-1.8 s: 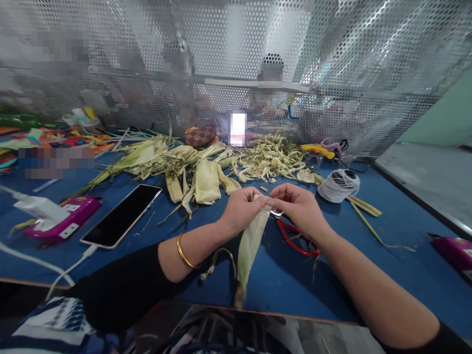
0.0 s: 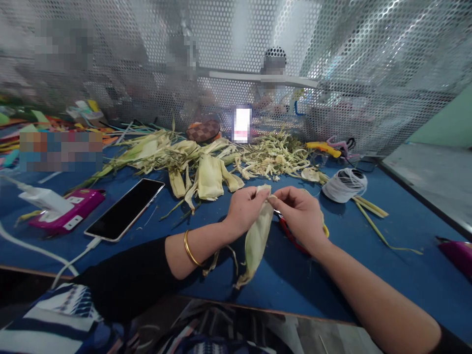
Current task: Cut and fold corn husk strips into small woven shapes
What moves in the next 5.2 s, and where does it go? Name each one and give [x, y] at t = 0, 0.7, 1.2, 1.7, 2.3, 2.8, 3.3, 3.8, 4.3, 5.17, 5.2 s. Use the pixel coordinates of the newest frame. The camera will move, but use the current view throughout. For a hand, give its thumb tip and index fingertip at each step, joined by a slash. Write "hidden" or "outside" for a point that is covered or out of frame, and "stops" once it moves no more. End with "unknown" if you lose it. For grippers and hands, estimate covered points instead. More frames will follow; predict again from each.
wide pale green corn husk: [257, 238] [241, 192] [241, 219] [227, 207] [230, 224] stops
long yellow-green husk strip: hidden [384, 281] [398, 229] [332, 218] [284, 222] [250, 188] [255, 185] [265, 186] [241, 170] stops
pale corn husk strip: hidden [314, 204] [314, 204] [314, 204] [314, 204] [314, 204] [330, 201] [309, 233] [282, 191] [286, 182] [286, 182]
left hand: [268, 189]/[257, 205] [239, 165]/[231, 179] [253, 177]/[251, 187] [240, 172]/[237, 177] [281, 207]/[295, 199] [259, 176]/[262, 184] [271, 187]/[268, 193] [276, 196]/[268, 207] [258, 181]/[252, 192] [257, 174]/[263, 190] [257, 174]/[263, 191]
right hand: [270, 197]/[273, 203] outside/[416, 252] [379, 178]/[366, 182] [322, 176]/[327, 184] [291, 187]/[298, 195] [315, 185]/[315, 188] [322, 174]/[320, 179] [273, 209]/[279, 210] [298, 194]/[304, 206] [319, 179]/[309, 180] [319, 179]/[309, 180]

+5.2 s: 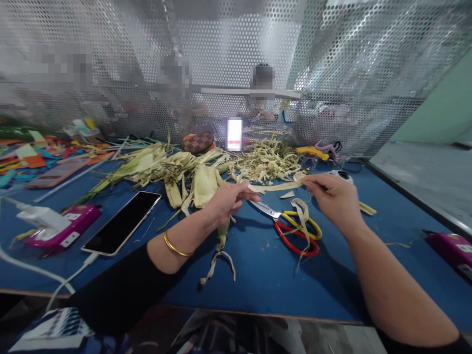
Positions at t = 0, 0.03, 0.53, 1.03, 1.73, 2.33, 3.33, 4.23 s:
long yellow-green husk strip: [236, 178] [236, 178] [237, 179] [268, 195] [236, 183] [235, 189] [247, 192] [247, 191]
pale corn husk strip: [277, 187] [277, 187] [272, 201] [258, 226] [250, 211] [245, 213] [259, 204] hidden
left hand: [250, 181]/[256, 196] [249, 181]/[257, 197] [251, 177]/[258, 190] [276, 207]/[280, 223] [243, 184]/[248, 190] [237, 180]/[241, 188] [265, 189]/[271, 193] [266, 191]/[269, 196]
right hand: [308, 183]/[299, 184] [307, 182]/[299, 184] [297, 189]/[289, 190] [283, 197]/[274, 198] [260, 212]/[256, 216] [252, 221]/[251, 218] [263, 198]/[268, 206] [262, 198]/[265, 210]

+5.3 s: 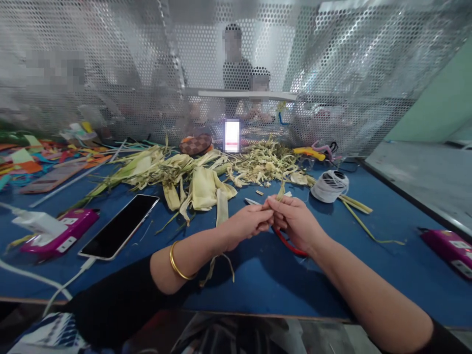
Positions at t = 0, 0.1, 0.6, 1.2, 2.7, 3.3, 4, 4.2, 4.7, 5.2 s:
long yellow-green husk strip: [280, 194] [284, 191] [273, 196] [258, 189] [273, 202] [251, 182] [246, 197] [246, 202] [265, 188] [273, 193]
pale corn husk strip: [296, 209] [296, 209] [296, 209] [314, 212] [274, 210] [249, 214] [248, 208] [248, 211] hidden hidden
left hand: [277, 209]/[270, 221] [271, 210]/[269, 218] [267, 209]/[262, 220] [255, 201]/[257, 209] [271, 216]/[261, 223] [253, 192]/[255, 195] [243, 183]/[247, 186] [244, 184]/[245, 189] [265, 197]/[263, 210] [271, 202]/[269, 219]
right hand: [266, 198]/[265, 208] [273, 190]/[272, 203] [329, 163]/[323, 171] [310, 194]/[309, 198] [289, 200]/[288, 207] [307, 181]/[305, 185] [255, 211]/[260, 221] [256, 212]/[259, 223] [265, 196]/[269, 204] [268, 197]/[269, 201]

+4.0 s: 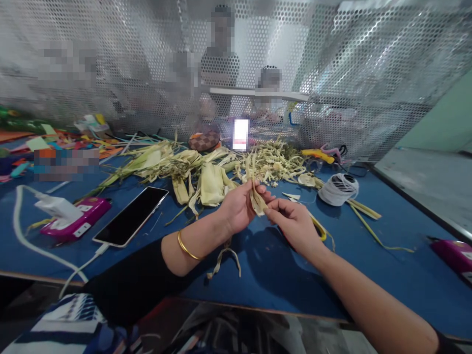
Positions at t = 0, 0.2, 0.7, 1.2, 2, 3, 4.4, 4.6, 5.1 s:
long yellow-green husk strip: [255, 195] [255, 199] [275, 187] [282, 192] [290, 197] [259, 179] [279, 194] [272, 187] [279, 192]
narrow yellowish husk strip: [319, 224] [319, 224] [319, 224] [319, 224] [319, 224] [319, 224] [280, 208] [287, 196] [300, 193]
left hand: [252, 181]/[257, 184] [254, 182]/[255, 186] [274, 196]/[272, 208] [280, 201]/[278, 217] [281, 212]/[276, 225] [260, 193]/[259, 198] [271, 205]/[268, 219] [269, 200]/[266, 213] [274, 203]/[270, 219]
right hand: [264, 209]/[269, 218] [265, 210]/[267, 221] [276, 195]/[278, 203] [278, 195]/[278, 200] [285, 191]/[282, 201] [310, 190]/[313, 191] [278, 203]/[282, 213] [289, 195]/[286, 196] [275, 198]/[277, 205]

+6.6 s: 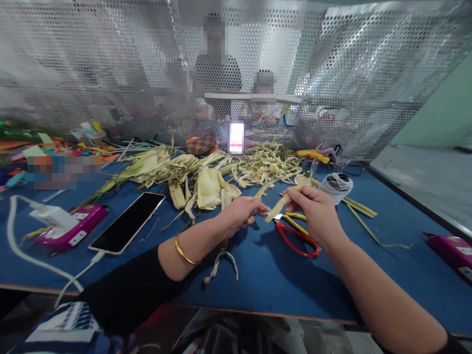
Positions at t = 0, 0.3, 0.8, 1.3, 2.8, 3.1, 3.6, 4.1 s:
long yellow-green husk strip: [263, 190] [270, 192] [268, 199] [268, 199] [269, 196] [266, 194] [256, 184] [224, 161]
narrow yellowish husk strip: [279, 206] [276, 208] [273, 211] [273, 210] [274, 206] [274, 212] [269, 221] hidden
left hand: [263, 203]/[266, 212] [277, 203]/[269, 214] [279, 216]/[266, 220] [277, 218]/[269, 220] [280, 209]/[268, 217] [282, 208]/[266, 214] [266, 198]/[264, 206] [232, 168]/[235, 178]
right hand: [286, 190]/[285, 194] [278, 194]/[281, 201] [281, 194]/[283, 199] [276, 196]/[279, 202] [277, 194]/[281, 204] [272, 198]/[281, 212] [274, 202]/[278, 208] [249, 224]/[240, 216]

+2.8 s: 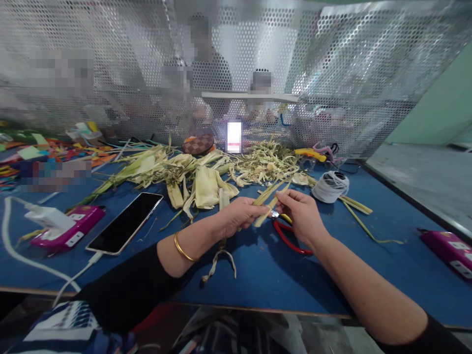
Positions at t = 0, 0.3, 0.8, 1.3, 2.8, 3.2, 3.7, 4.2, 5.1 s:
wide pale green corn husk: [224, 200] [224, 200] [224, 200] [224, 200] [249, 181] [255, 178] [255, 194] [256, 196] [258, 197]
long yellow-green husk strip: [265, 195] [263, 192] [253, 183] [222, 161] [239, 176] [236, 171] [241, 168] [245, 175] [251, 176]
narrow yellowish husk strip: [271, 205] [271, 210] [266, 220] hidden hidden hidden hidden hidden hidden
left hand: [277, 208]/[265, 215] [279, 206]/[263, 213] [263, 196]/[261, 204] [229, 167]/[232, 177] [256, 190]/[245, 191] [249, 179]/[246, 190] [261, 186]/[258, 189] [260, 187]/[259, 194] [260, 189]/[259, 194]
right hand: [274, 193]/[278, 203] [269, 197]/[278, 210] [271, 201]/[275, 206] [246, 222]/[238, 214] [256, 190]/[257, 191] [269, 185]/[262, 186] [259, 187]/[264, 191] stops

